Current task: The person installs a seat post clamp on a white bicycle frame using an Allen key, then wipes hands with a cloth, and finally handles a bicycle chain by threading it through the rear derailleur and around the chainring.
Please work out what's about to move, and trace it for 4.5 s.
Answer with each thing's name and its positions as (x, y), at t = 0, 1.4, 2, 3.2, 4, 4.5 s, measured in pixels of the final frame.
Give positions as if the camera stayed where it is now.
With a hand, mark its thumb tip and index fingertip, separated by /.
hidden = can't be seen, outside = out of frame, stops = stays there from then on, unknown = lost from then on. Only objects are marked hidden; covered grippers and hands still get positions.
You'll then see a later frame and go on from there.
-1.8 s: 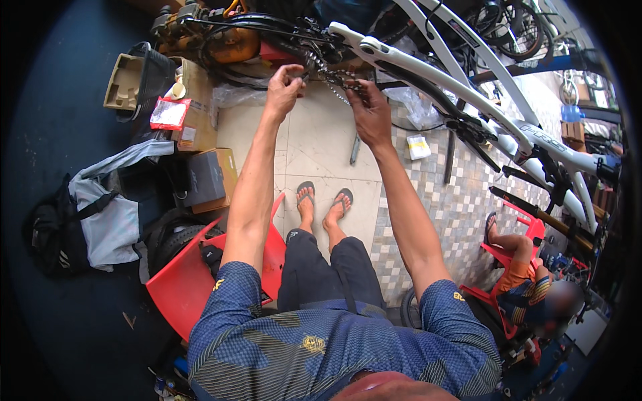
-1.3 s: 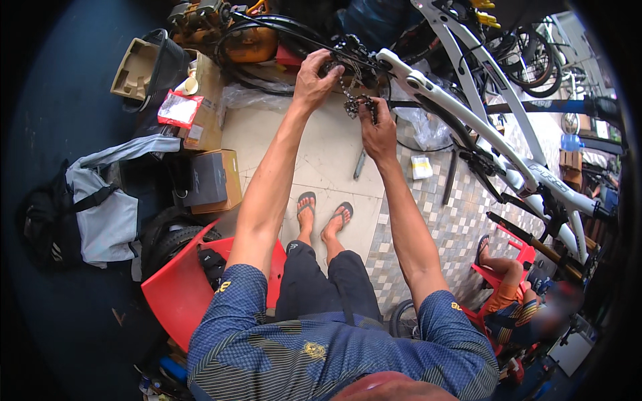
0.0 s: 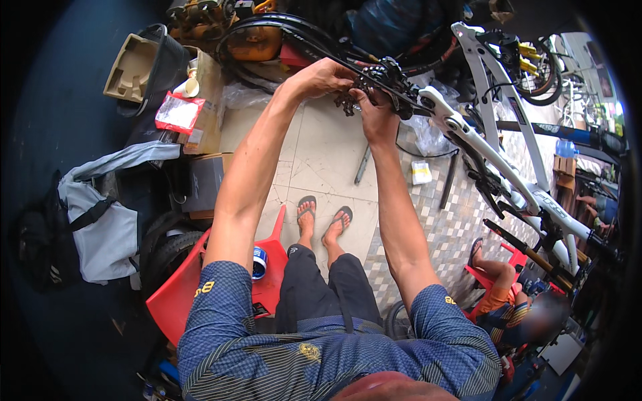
metal bicycle chain: (348, 97) (373, 127) (387, 131) (388, 118) (358, 100) (341, 89)
left hand: (354, 90)/(359, 83) (359, 94)/(366, 88) (391, 113)/(385, 110) (353, 90)/(353, 86) (345, 108)/(338, 95) (329, 107)/(341, 107)
right hand: (355, 90)/(362, 80) (419, 130)/(408, 129) (410, 137)/(406, 136) (405, 138)/(430, 130) (369, 117)/(377, 111) (349, 92)/(343, 80)

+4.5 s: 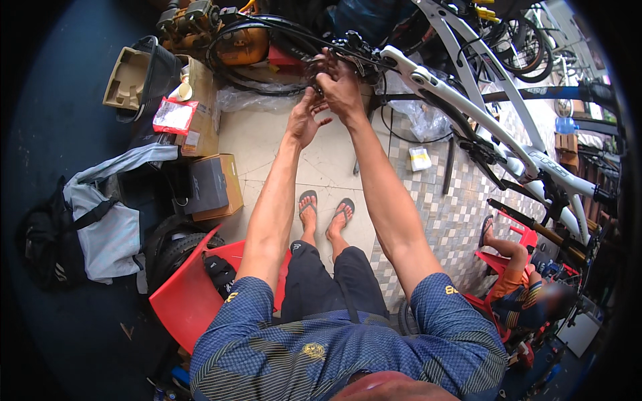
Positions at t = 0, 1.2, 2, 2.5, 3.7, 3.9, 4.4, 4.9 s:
metal bicycle chain: (319, 72) (356, 143) (395, 148) (391, 145) (386, 140) (387, 138) (389, 129) (399, 142)
left hand: (310, 90)/(323, 91) (352, 168)/(354, 167) (378, 136)/(377, 135) (371, 135)/(362, 127) (376, 139)/(372, 128) (381, 140)/(376, 126) (403, 146)/(402, 133) (399, 148)/(400, 139)
right hand: (325, 72)/(318, 62) (361, 155)/(360, 147) (420, 154)/(418, 149) (420, 151)/(417, 144) (409, 158)/(404, 146) (403, 166)/(403, 152) (404, 161)/(413, 142) (433, 160)/(436, 158)

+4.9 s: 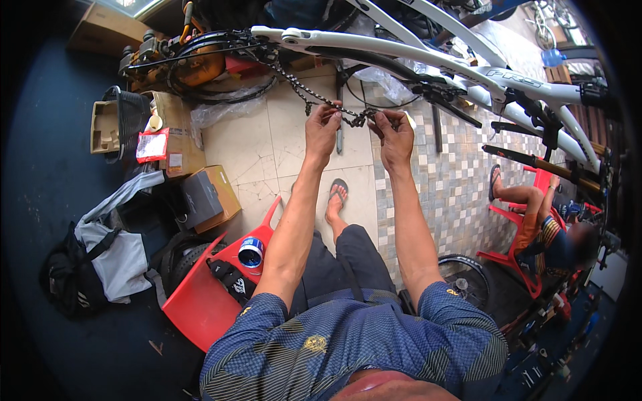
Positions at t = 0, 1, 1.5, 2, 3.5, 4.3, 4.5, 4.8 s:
metal bicycle chain: (336, 107) (322, 114) (324, 118) (321, 119) (328, 99) (359, 113) (363, 117) (364, 119)
left hand: (339, 113)/(338, 103) (333, 134)/(317, 111) (332, 127)/(326, 122) (330, 134)/(324, 127) (333, 102)/(338, 84) (348, 107)/(354, 100) (353, 104)/(357, 98) (356, 109)/(355, 106)
right hand: (376, 113)/(381, 110) (334, 125)/(329, 116) (349, 133)/(340, 123) (357, 123)/(352, 116) (349, 101)/(346, 99) (367, 117)/(375, 111) (377, 126)/(383, 125) (376, 129)/(379, 125)

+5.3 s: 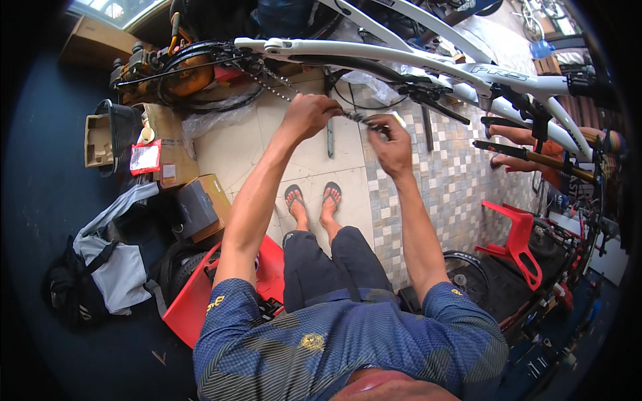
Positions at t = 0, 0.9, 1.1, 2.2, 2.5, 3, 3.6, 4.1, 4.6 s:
metal bicycle chain: (346, 114) (347, 128) (351, 135) (315, 132) (310, 120) (329, 122) (338, 122) stops
left hand: (338, 112)/(339, 109) (340, 136)/(345, 118) (345, 149)/(354, 131) (322, 160)/(330, 154) (312, 145)/(318, 138) (319, 143)/(322, 131) (303, 145)/(312, 127) (315, 123)/(316, 107) (342, 109)/(339, 94)
right hand: (371, 132)/(372, 125) (384, 144)/(387, 142) (385, 142)/(388, 140) (320, 130)/(314, 136) (333, 128)/(327, 124) (380, 130)/(374, 125) (408, 140)/(400, 135) (414, 150)/(407, 145) (403, 160)/(397, 155)

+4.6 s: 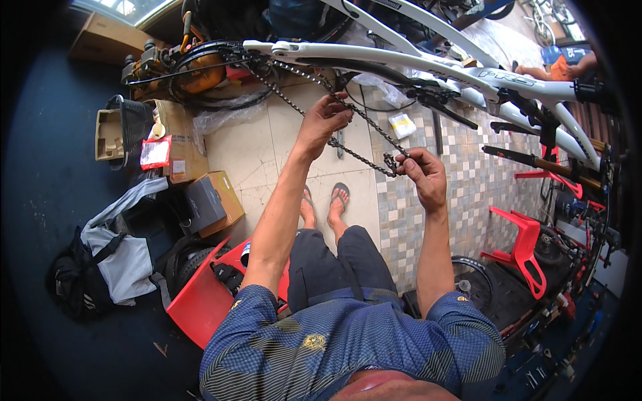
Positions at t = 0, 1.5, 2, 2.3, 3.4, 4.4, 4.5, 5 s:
metal bicycle chain: (346, 126) (324, 98) (341, 104) (343, 114) (345, 123) (306, 129) (307, 130) (326, 129)
left hand: (349, 112)/(346, 97) (366, 112)/(376, 102) (309, 117)/(301, 106) (297, 114)/(287, 112) (334, 132)/(330, 116) (312, 148)/(308, 129) (314, 146)/(310, 126) (341, 151)/(341, 131)
right hand: (407, 162)/(401, 158) (362, 115)/(364, 92) (384, 129)/(387, 122) (401, 155)/(411, 156) (415, 170)/(422, 168) (343, 162)/(344, 155) (338, 160)/(342, 155) (356, 177)/(365, 177)

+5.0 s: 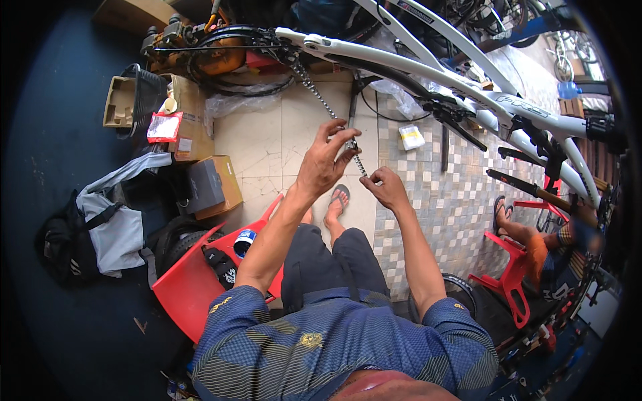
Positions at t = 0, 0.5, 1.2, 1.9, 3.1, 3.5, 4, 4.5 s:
metal bicycle chain: (341, 128) (333, 127) (341, 111) (302, 80) (320, 85) (324, 86) (315, 81) (284, 88)
left hand: (354, 152)/(357, 132) (354, 167)/(360, 145) (330, 99)/(312, 69) (304, 81)/(318, 76) (325, 98)/(318, 87) (324, 93)/(319, 85) (289, 65)/(284, 51) (268, 49)/(271, 44)
right hand: (362, 180)/(371, 182) (354, 162)/(356, 137) (362, 128)/(362, 118) (290, 78)/(292, 69) (328, 87)/(329, 76) (332, 90)/(336, 77) (329, 90)/(337, 89) (294, 97)/(294, 93)

